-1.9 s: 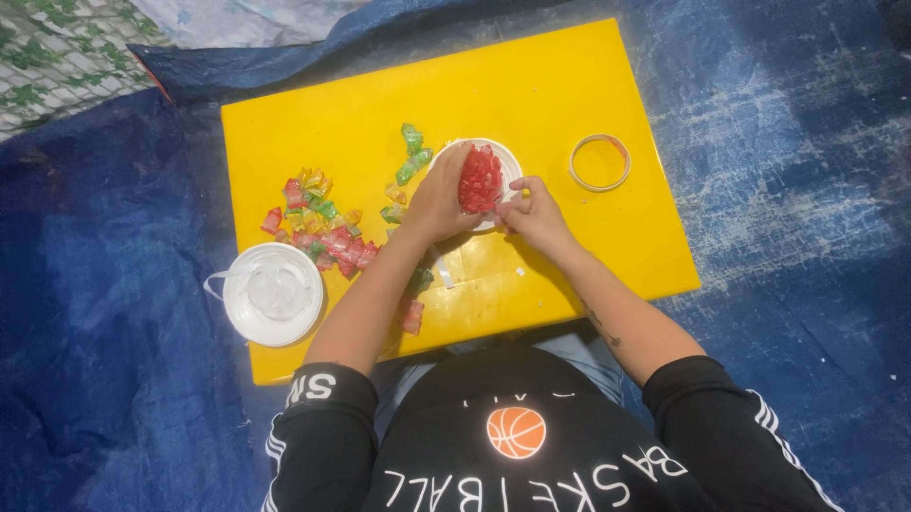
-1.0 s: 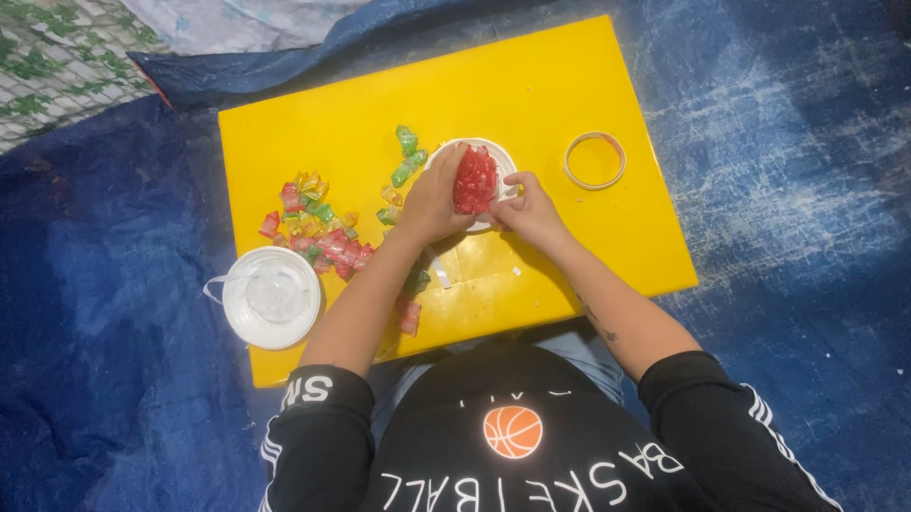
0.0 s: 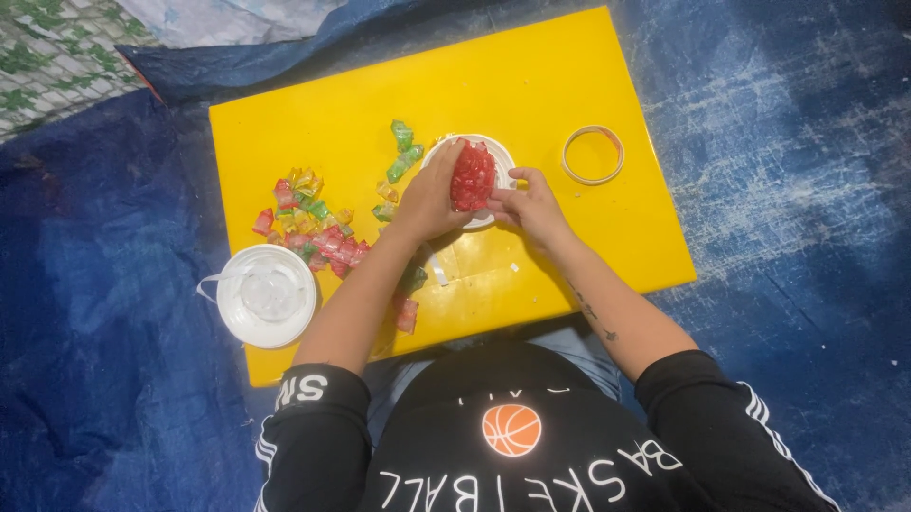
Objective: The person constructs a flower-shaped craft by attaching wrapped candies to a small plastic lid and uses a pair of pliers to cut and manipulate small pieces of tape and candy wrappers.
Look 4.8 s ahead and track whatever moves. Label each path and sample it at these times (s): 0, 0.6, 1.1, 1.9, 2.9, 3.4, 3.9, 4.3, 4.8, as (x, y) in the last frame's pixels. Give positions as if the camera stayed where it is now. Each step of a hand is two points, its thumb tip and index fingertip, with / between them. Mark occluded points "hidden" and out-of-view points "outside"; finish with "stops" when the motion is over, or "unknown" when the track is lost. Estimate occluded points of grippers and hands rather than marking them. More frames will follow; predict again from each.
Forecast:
red candy flower on white plastic lid: (470, 179) (471, 182) (470, 177) (491, 176) stops
red wrapped candy: (407, 314) (407, 314) (407, 314) (407, 314) (392, 287) (378, 280) (401, 279) (401, 272) (420, 261)
white tape backing strip: (437, 267) (437, 267) (437, 267) (434, 246) (426, 234) stops
clump of green wrapped candies: (414, 277) (414, 277) (414, 277) (418, 262) (397, 245) stops
left hand: (475, 213)/(467, 140) (474, 220)/(470, 142) (479, 209)/(465, 139) (437, 278)/(408, 239) (421, 294)/(408, 277) (376, 275)/(376, 259) (398, 264)/(401, 248) (413, 273)/(412, 259) (416, 270)/(421, 259)
right hand: (505, 198)/(511, 171) (493, 197)/(505, 174) (501, 209)/(511, 188) (450, 272)/(454, 245) (443, 265)/(443, 259) (443, 265)/(442, 263) (418, 283)/(414, 263) (435, 258)/(433, 251) (450, 246)/(446, 242)

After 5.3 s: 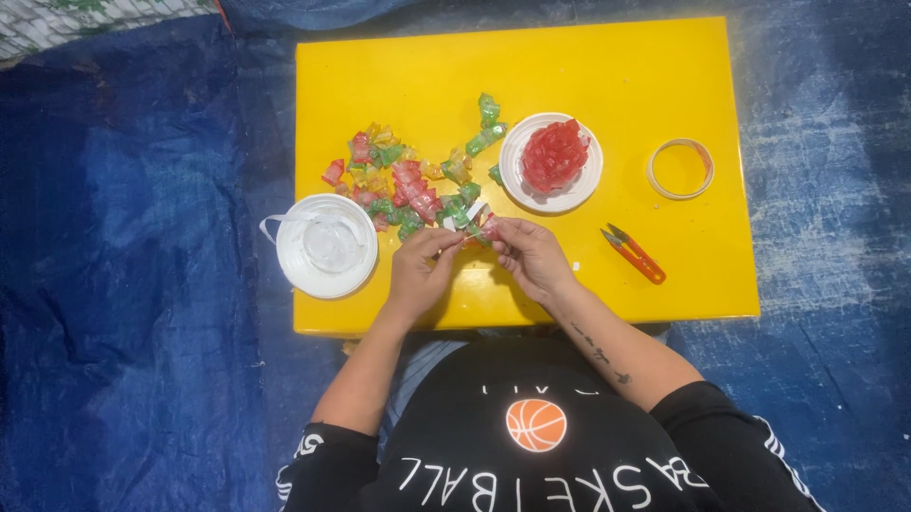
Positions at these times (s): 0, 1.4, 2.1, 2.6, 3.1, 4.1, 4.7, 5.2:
red wrapped candy: (484, 225) (503, 216) (519, 216) (541, 229) (540, 250) (542, 240) (541, 234) (534, 235)
white tape backing strip: (475, 209) (488, 203) (463, 176) (476, 197) stops
clump of green wrapped candies: (455, 209) (473, 214) (454, 187) (467, 195) stops
left hand: (459, 245)/(465, 237) (459, 221)/(471, 205) (428, 184)/(437, 165) (456, 225)/(457, 174) (518, 251)/(523, 231) (528, 238)/(531, 240) (507, 233)/(525, 224) (511, 229)/(515, 222)
right hand: (500, 221)/(493, 221) (515, 205)/(507, 208) (529, 212)/(524, 206) (545, 238)/(550, 222) (530, 262)/(587, 225) (549, 246)/(586, 195) (548, 233)/(544, 214) (547, 242)/(543, 214)

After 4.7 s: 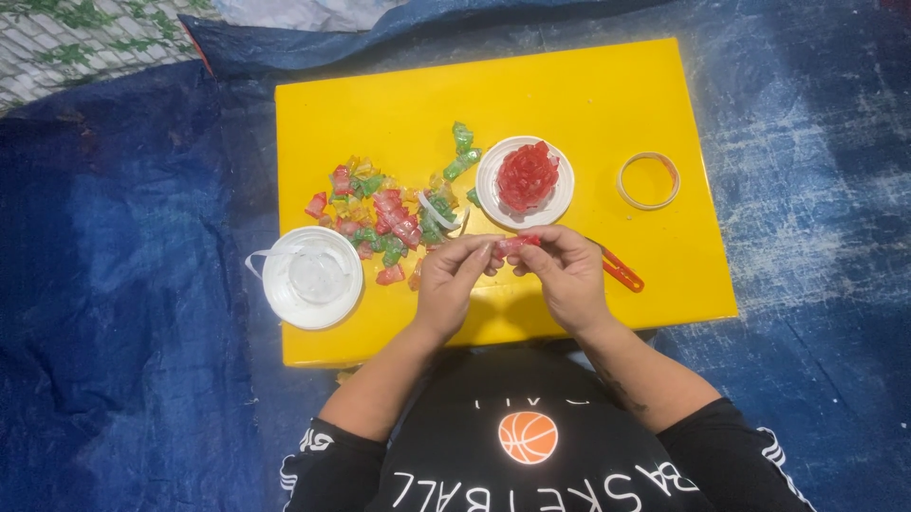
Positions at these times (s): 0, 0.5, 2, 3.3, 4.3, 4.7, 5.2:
red candy flower on white plastic lid: (527, 181) (527, 181) (527, 181) (527, 181) (527, 181) (498, 158) (497, 154)
red wrapped candy: (518, 246) (512, 248) (511, 263) (502, 244) (521, 213) (516, 211) (511, 213)
left hand: (486, 247)/(503, 238) (489, 243)/(493, 237) (500, 254)/(502, 233) (500, 240)/(495, 238) (488, 222)/(464, 171) (495, 218)/(492, 140) (512, 218)/(508, 143)
right hand: (525, 244)/(520, 227) (525, 253)/(520, 227) (516, 251)/(509, 245) (516, 259)/(521, 239) (520, 216)/(524, 211) stops

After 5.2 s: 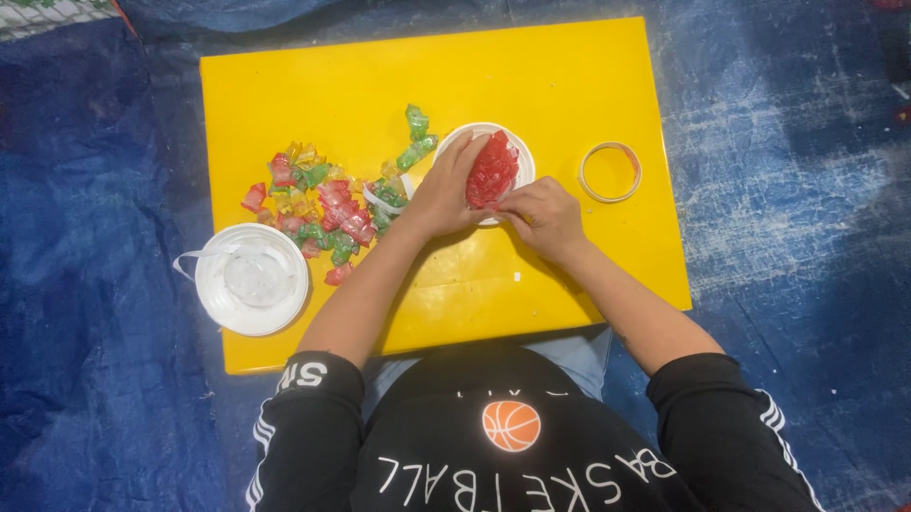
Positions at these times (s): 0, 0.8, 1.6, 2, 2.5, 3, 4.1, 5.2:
red candy flower on white plastic lid: (487, 172) (490, 171) (498, 171) (498, 171) (502, 166) (505, 165) (510, 159) (510, 159)
left hand: (493, 215)/(489, 136) (490, 205)/(488, 138) (494, 203)/(493, 137) (498, 202)/(492, 133) (499, 206)/(493, 124) (455, 222)/(456, 211) (464, 235)/(463, 232) (470, 240)/(463, 246)
right hand: (499, 209)/(500, 210) (497, 205)/(497, 208) (507, 213)/(532, 164) (508, 216)/(532, 163) (512, 224)/(527, 182) (512, 208)/(531, 173) (487, 269)/(483, 263) (490, 269)/(488, 268)

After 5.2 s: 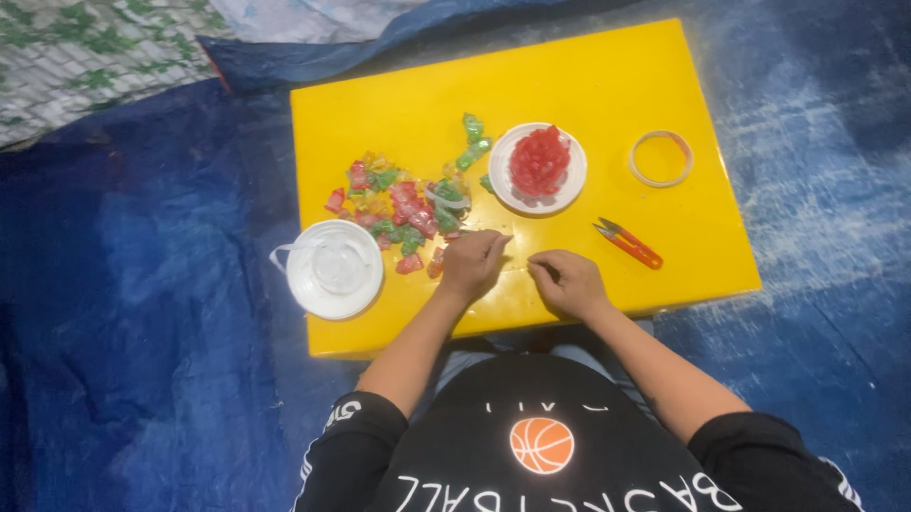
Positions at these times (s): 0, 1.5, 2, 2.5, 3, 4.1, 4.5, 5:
clump of red wrapped candies: (413, 208) (435, 199) (422, 173) (427, 186) (456, 194) (504, 202) (509, 205) (500, 207)
red wrapped candy: hidden hidden hidden hidden hidden (513, 203) (518, 207) (534, 193)
left hand: (510, 238)/(504, 246) (434, 218)/(432, 185) (437, 197)/(424, 180) (389, 169)/(423, 160) (483, 217)/(473, 178) (509, 216)/(507, 203) (509, 221)/(511, 211) (509, 233)/(512, 221)
right hand: (531, 265)/(528, 266) (542, 265)/(538, 265) (542, 264)/(539, 263) (535, 223)/(531, 202) (473, 199)/(466, 181) (516, 190)/(507, 200) (527, 190)/(519, 203) (542, 180)/(535, 199)

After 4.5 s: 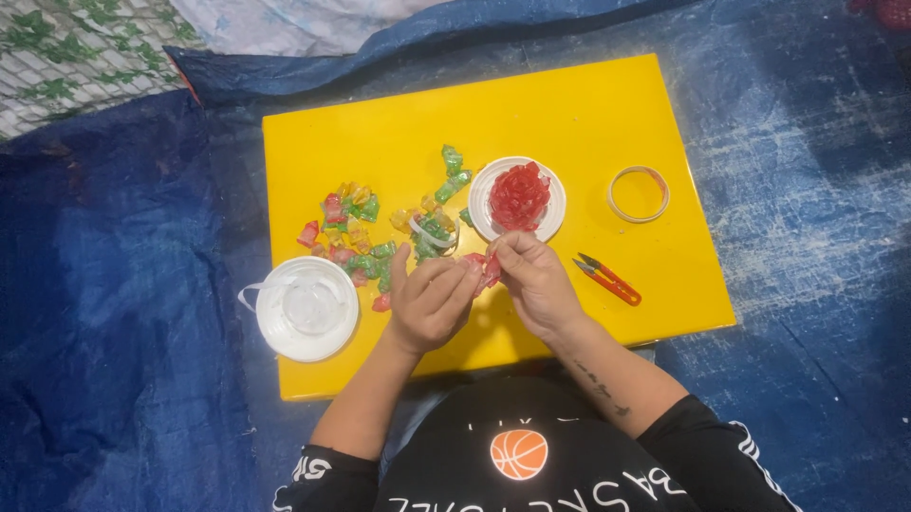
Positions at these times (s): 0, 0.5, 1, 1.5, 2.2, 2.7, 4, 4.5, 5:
clump of red wrapped candies: (481, 270) (471, 280) (439, 265) (421, 256) (393, 256) stops
red wrapped candy: (492, 262) (510, 245) (579, 207) (602, 234) (592, 222) (544, 227) (501, 226) (490, 223) (492, 236)
left hand: (483, 278)/(484, 270) (483, 294)/(485, 284) (420, 251)/(394, 214) (414, 268)/(420, 235) (472, 245)/(474, 239) (494, 257)/(496, 240) (496, 233)/(493, 232) (497, 233)/(494, 234) (496, 244)/(491, 244)
right hand: (502, 242)/(494, 254) (518, 232)/(510, 252) (579, 206)/(578, 207) (597, 222)/(591, 218) (597, 226)/(599, 210) (537, 227)/(539, 222) (509, 229)/(509, 216) (497, 218)/(497, 214) (498, 214)/(501, 213)

